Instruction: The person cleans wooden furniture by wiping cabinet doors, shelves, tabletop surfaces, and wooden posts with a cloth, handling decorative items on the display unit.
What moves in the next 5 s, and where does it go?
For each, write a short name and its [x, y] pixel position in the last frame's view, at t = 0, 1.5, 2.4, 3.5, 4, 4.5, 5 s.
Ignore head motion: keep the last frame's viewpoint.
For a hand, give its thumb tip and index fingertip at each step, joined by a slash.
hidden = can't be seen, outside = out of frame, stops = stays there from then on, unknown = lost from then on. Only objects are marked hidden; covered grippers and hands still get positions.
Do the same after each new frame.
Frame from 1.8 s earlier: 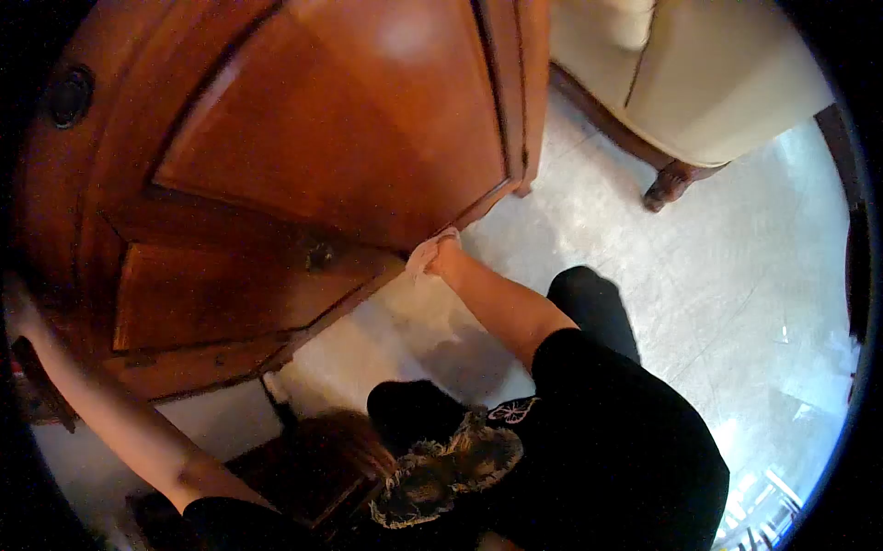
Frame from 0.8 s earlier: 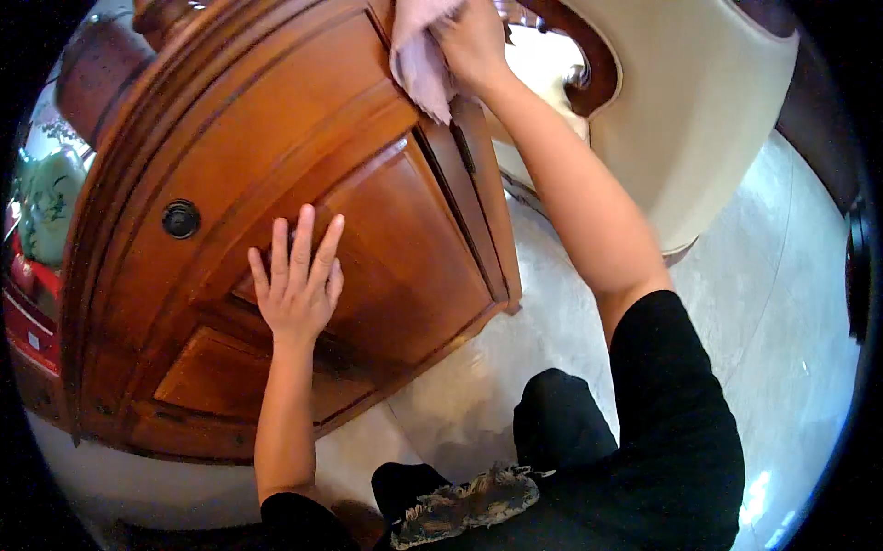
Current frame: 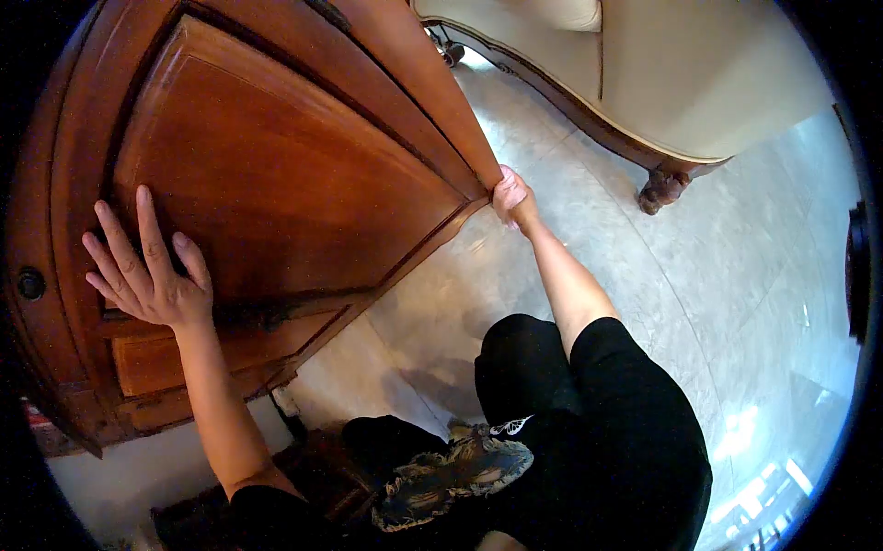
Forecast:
pink cleaning cloth: [508, 193] [279, 176] [305, 365] [255, 383] [349, 343] [298, 341] [295, 344]
left hand: [164, 231]/[140, 185] [270, 328]/[245, 301] [269, 347]/[279, 324] [167, 409]/[170, 363] [278, 329]/[342, 344] [234, 358]/[244, 346] [244, 350]/[227, 330]
right hand: [501, 180]/[495, 168] [270, 154]/[267, 105] [359, 396]/[317, 304] [326, 330]/[335, 311] [325, 361]/[310, 320] [324, 251]/[324, 268] [317, 271]/[302, 232]

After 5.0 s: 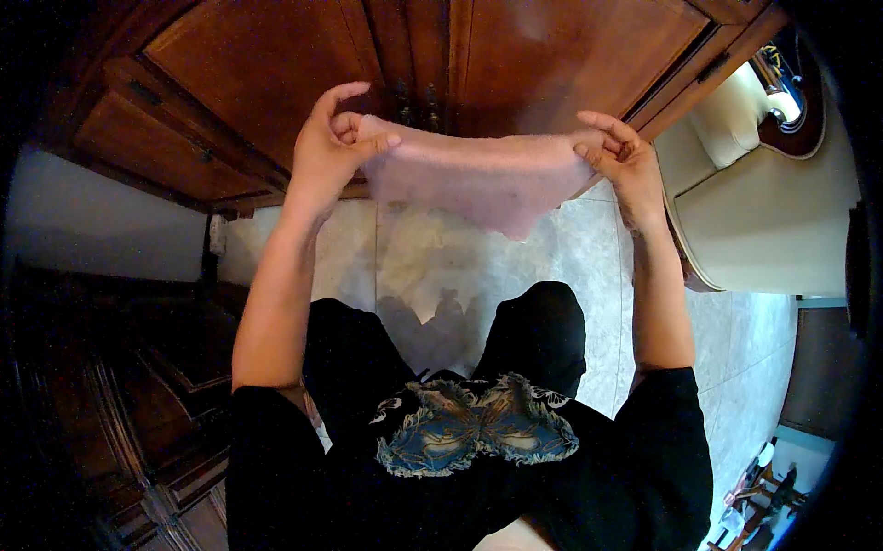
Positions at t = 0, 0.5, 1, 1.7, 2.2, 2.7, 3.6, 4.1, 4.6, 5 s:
pink cleaning cloth: [476, 176] [477, 144] [479, 192] [495, 159] [459, 198] [439, 208] [182, 29] hidden hidden hidden
left hand: [389, 139]/[379, 107] [371, 143]/[365, 119] [409, 145]/[395, 144] [466, 195]/[464, 171] [426, 185]/[420, 175] [408, 204]/[419, 174] [244, 17]/outside unknown
right hand: [580, 148]/[581, 117] [604, 144]/[620, 117] [563, 154]/[560, 160] [546, 131]/[529, 111] [501, 200]/[504, 159] [484, 216]/[471, 184] unknown

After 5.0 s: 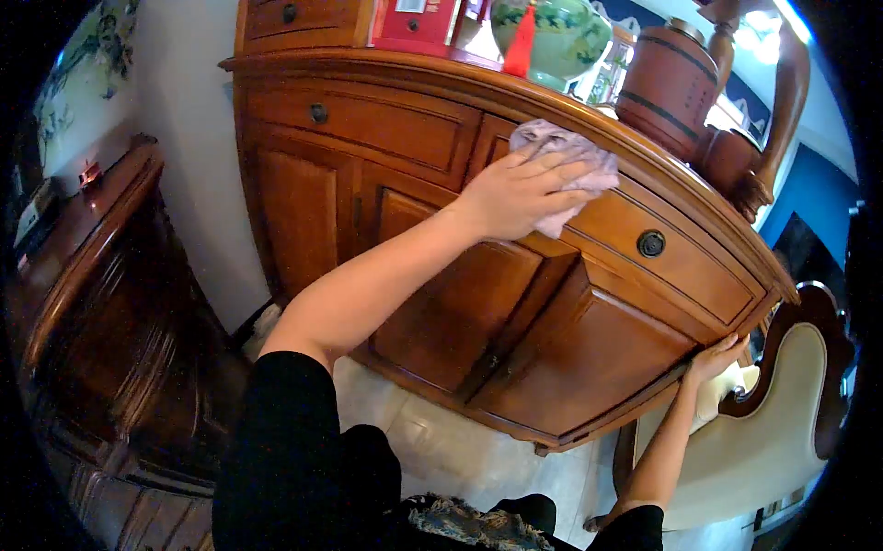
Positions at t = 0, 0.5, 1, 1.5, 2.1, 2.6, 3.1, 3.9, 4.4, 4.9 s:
pink cleaning cloth: [563, 165] [420, 115] [272, 101] [291, 149] [475, 205] [382, 230] [503, 279] [469, 351] [487, 326] [405, 258]
left hand: [557, 207]/[589, 194] [410, 146]/[442, 126] [282, 110]/[287, 89] [317, 145]/[304, 126] [513, 246]/[505, 199] [429, 245]/[397, 212] [535, 316]/[516, 268] [472, 371]/[492, 355] [475, 337]/[502, 330] [433, 276]/[410, 245]

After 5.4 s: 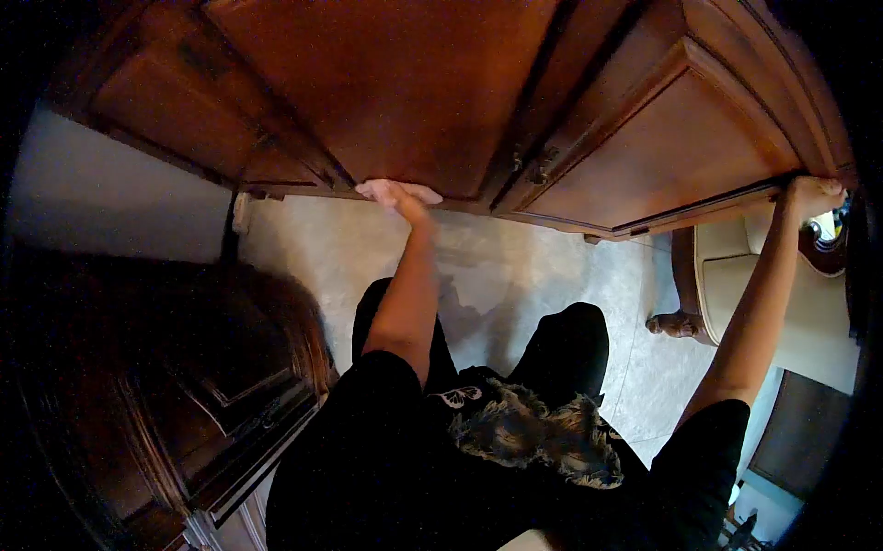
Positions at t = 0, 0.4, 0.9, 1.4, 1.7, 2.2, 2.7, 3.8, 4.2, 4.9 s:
pink cleaning cloth: [397, 191] [472, 201] [432, 201] [563, 365] outside hidden hidden hidden hidden hidden
left hand: [389, 181]/[372, 182] [452, 187]/[466, 206] [380, 192]/[422, 168] [412, 320]/[552, 260] unknown
right hand: [831, 177]/[834, 180] [839, 187]/[844, 194] [837, 191]/[844, 198] [825, 191]/[830, 192] [772, 320]/[772, 287] unknown

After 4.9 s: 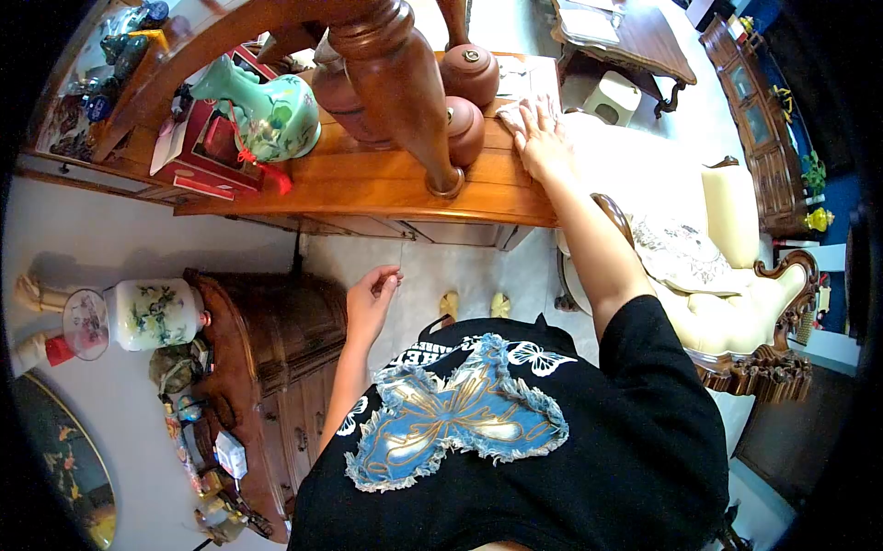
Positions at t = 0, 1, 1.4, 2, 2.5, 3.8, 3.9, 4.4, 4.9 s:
pink cleaning cloth: [521, 118] [530, 202] [508, 208] [393, 220] [325, 199] [273, 197] [273, 197] [328, 198] [318, 154]
left hand: [393, 278]/[395, 271] [407, 255]/[412, 248] [383, 269]/[387, 263] [368, 267]/[373, 261] [340, 282]/[344, 275] [311, 196]/[285, 179] [307, 195]/[283, 180] [363, 209]/[347, 182] [347, 154]/[333, 130]
right hand: [518, 137]/[525, 110] [532, 231]/[516, 202] [507, 233]/[492, 209] [413, 247]/[388, 217] [352, 215]/[316, 202] [557, 192]/[545, 185] [557, 189]/[546, 184] [539, 182]/[539, 186] [534, 185]/[537, 186]

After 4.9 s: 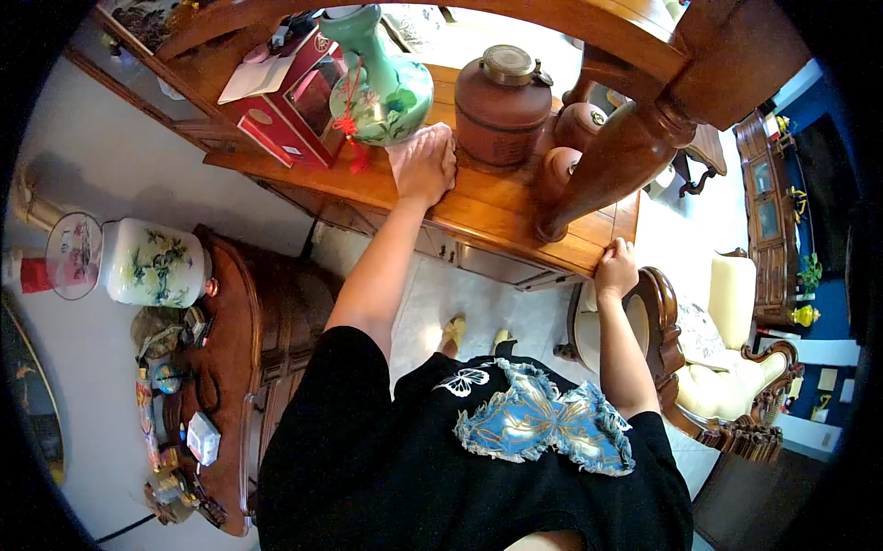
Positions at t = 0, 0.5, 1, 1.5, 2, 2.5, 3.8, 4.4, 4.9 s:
pink cleaning cloth: [419, 152] [425, 145] [458, 208] [404, 200] [382, 201] [400, 254] [207, 138] [157, 85] [159, 88]
left hand: [452, 162]/[442, 133] [454, 155]/[443, 128] [491, 229]/[484, 197] [427, 231]/[434, 203] [406, 223]/[407, 199] [390, 244]/[397, 232] [200, 142]/[209, 130] [176, 92]/[165, 72] [178, 94]/[167, 76]
right hand: [612, 246]/[613, 248] [611, 245]/[613, 248] [612, 246]/[612, 246] [618, 247]/[618, 249] [622, 248]/[619, 250] [618, 247]/[615, 248] [559, 290]/[552, 287] [515, 287]/[509, 285] [483, 222]/[467, 227]

